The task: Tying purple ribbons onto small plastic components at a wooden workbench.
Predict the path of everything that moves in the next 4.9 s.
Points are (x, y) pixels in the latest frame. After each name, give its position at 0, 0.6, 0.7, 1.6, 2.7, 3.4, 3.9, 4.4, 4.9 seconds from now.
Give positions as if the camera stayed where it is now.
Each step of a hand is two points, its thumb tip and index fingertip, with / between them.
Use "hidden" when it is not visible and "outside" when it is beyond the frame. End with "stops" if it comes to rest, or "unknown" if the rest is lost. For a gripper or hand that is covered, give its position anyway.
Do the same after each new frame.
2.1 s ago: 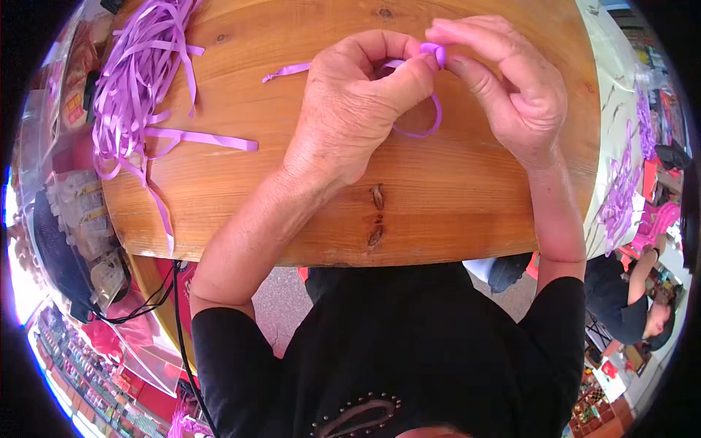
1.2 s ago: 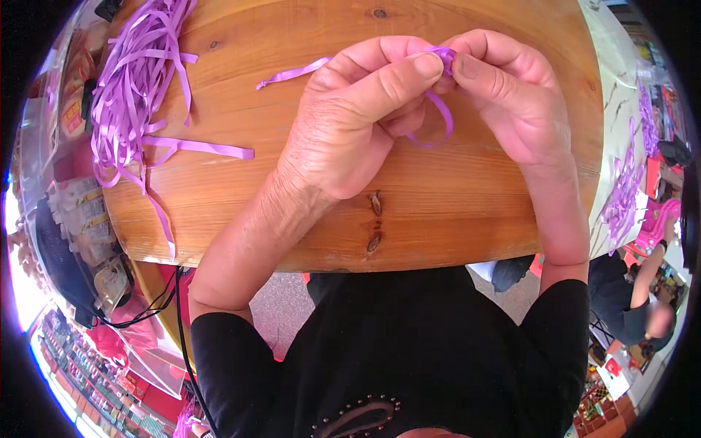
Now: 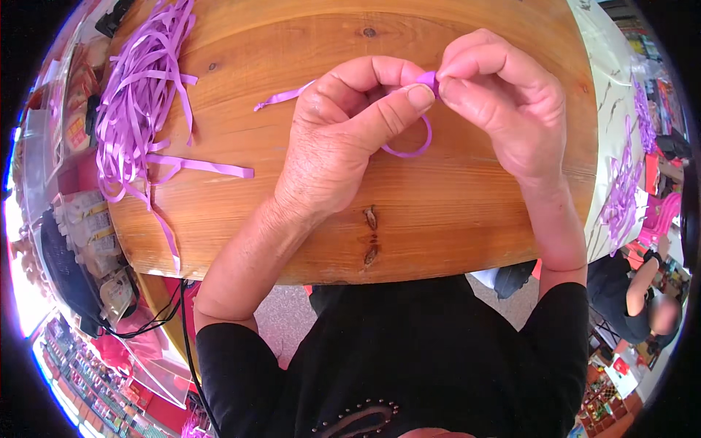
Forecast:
purple ribbon with plastic clasp: (427, 129) (421, 132) (422, 131) (412, 129) (402, 133) (447, 77) (462, 71) (425, 84) (387, 97)
left hand: (421, 94)/(423, 77) (410, 83)/(409, 76) (405, 81)/(405, 74) (400, 74)/(395, 77) (392, 72)/(385, 77) (428, 114)/(428, 92) (395, 77)/(398, 61) (396, 77)/(397, 66) (411, 119)/(410, 96)
right hand: (450, 97)/(446, 87) (459, 74)/(446, 60) (462, 65)/(453, 36) (443, 88)/(443, 71) (425, 102)/(442, 89) (633, 50)/(627, 33) unknown

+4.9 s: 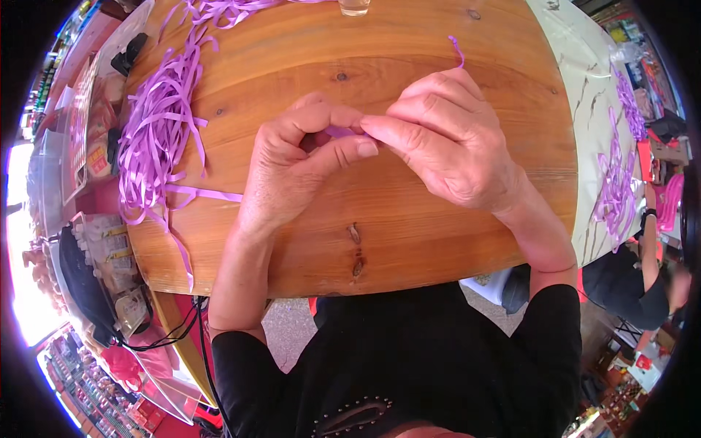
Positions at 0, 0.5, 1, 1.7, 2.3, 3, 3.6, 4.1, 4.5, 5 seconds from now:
purple ribbon with plastic clasp: (348, 131) (341, 104) (354, 103) (353, 143) (353, 143) (376, 131) stops
left hand: (371, 146)/(367, 128) (206, 157)/(200, 149) (114, 199)/(116, 186) (169, 144)/(202, 143) (328, 148)/(331, 135) (374, 168)/(374, 160) (382, 184)/(380, 171) (387, 187)/(385, 176) (387, 187)/(382, 175) (396, 202)/(393, 186)
right hand: (393, 142)/(381, 120) (518, 91)/(516, 79) (575, 109)/(573, 100) (595, 101)/(590, 85) (488, 100)/(460, 70) (418, 160)/(405, 130) (408, 170)/(401, 156) (404, 178)/(395, 160) (401, 188)/(396, 170) (408, 192)/(403, 177)

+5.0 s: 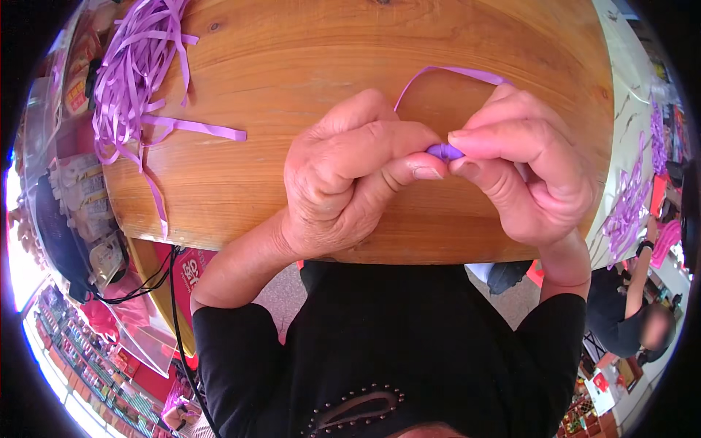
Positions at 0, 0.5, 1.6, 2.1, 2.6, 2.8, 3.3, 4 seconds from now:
purple ribbon with plastic clasp: (440, 68) (437, 69) (404, 113) (418, 124) (517, 87) (560, 77) (574, 74) (574, 74)
left hand: (441, 169)/(441, 147) (441, 187)/(439, 164) (375, 89)/(415, 117) (396, 100)/(420, 129) (315, 71)/(317, 58) (193, 32)/(159, 11) (124, 27)/(115, 26) unknown
right hand: (460, 161)/(464, 140) (453, 183)/(456, 158) (451, 144)/(444, 79) (431, 157)/(426, 102) (591, 79)/(591, 59) (622, 81)/(625, 64) (537, 80)/(535, 59) (509, 101)/(504, 80)

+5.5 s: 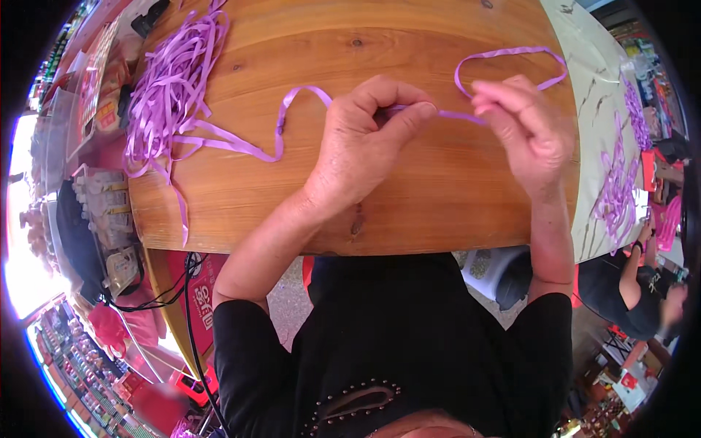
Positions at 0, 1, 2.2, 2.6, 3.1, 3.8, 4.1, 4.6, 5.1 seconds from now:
purple ribbon with plastic clasp: (294, 96) (290, 79) (293, 98) (297, 95) (302, 97) (299, 89) (297, 90) (303, 90) (305, 91)
left hand: (430, 111)/(428, 108) (411, 105)/(410, 101) (437, 119)/(433, 111) (437, 121)/(434, 115) (424, 123)/(431, 115) (418, 117)/(414, 114) (414, 102)/(410, 103) (420, 108)/(421, 102) (414, 108)/(417, 99)
right hand: (480, 112)/(477, 84) (458, 132)/(454, 123) (448, 118)/(438, 101) (443, 125)/(444, 102) (447, 127)/(430, 104) (440, 117)/(420, 93) (432, 103)/(427, 82) (438, 99)/(436, 97) (442, 103)/(439, 87)

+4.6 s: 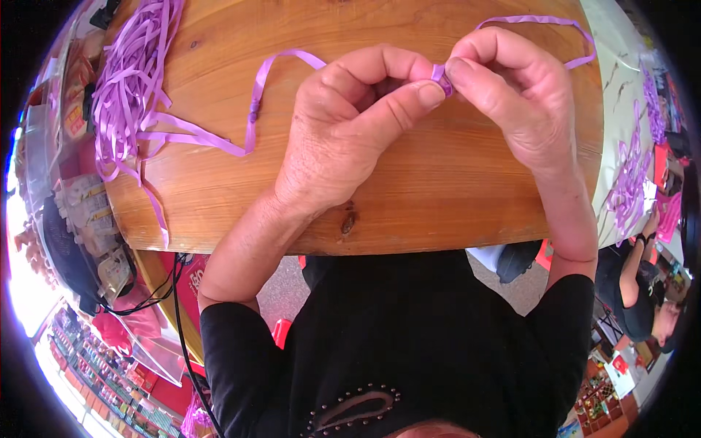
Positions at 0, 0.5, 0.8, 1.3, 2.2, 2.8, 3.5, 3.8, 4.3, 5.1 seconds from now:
purple ribbon with plastic clasp: (266, 66) (267, 68) (269, 67) (270, 62) (261, 57) (258, 54) (335, 65) (361, 87) (349, 107) (336, 58)
left hand: (431, 86)/(431, 76) (422, 86)/(426, 72) (424, 90)/(428, 78) (436, 95)/(434, 84) (426, 97)/(426, 89) (412, 84)/(410, 74) (85, 69)/(103, 34) (71, 117)/(82, 96) (88, 121)/(93, 102) (295, 76)/(289, 74)
right hand: (455, 74)/(452, 70) (461, 81)/(460, 61) (461, 87)/(455, 73) (471, 87)/(468, 79) (454, 108)/(449, 78) (461, 77)/(457, 34) (499, 118)/(482, 81) (490, 108)/(481, 89) (449, 125)/(442, 103) (525, 96)/(522, 80)

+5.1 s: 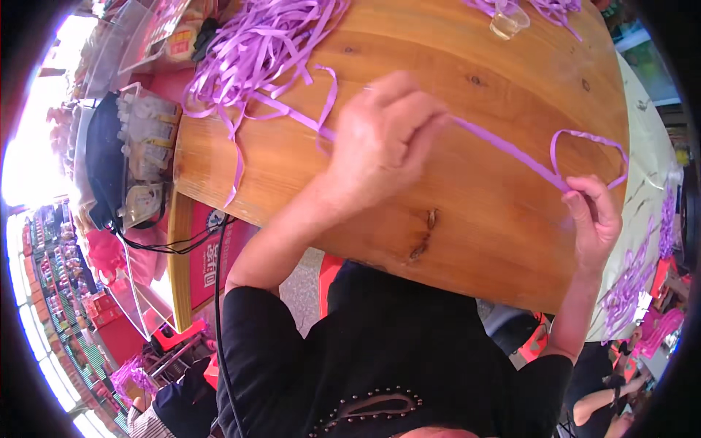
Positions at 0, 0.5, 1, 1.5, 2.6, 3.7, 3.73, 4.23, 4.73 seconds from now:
purple ribbon with plastic clasp: (466, 125) (401, 99) (390, 97) (387, 99) (403, 113) (400, 110) (407, 111) (401, 119) (416, 121)
left hand: (443, 125)/(440, 122) (525, 164)/(528, 150) (507, 157)/(507, 150) (506, 153)/(508, 148) (518, 169)/(517, 162) (510, 148)/(511, 140) (515, 150)/(515, 141) (522, 161)/(520, 155) (533, 165)/(532, 158)
right hand: (568, 193)/(569, 182) (536, 169)/(543, 149) (548, 177)/(553, 162) (523, 191)/(521, 181) (525, 175)/(534, 159) (542, 198)/(535, 185) (546, 202)/(542, 186) (535, 171)/(533, 143) (539, 176)/(541, 148)

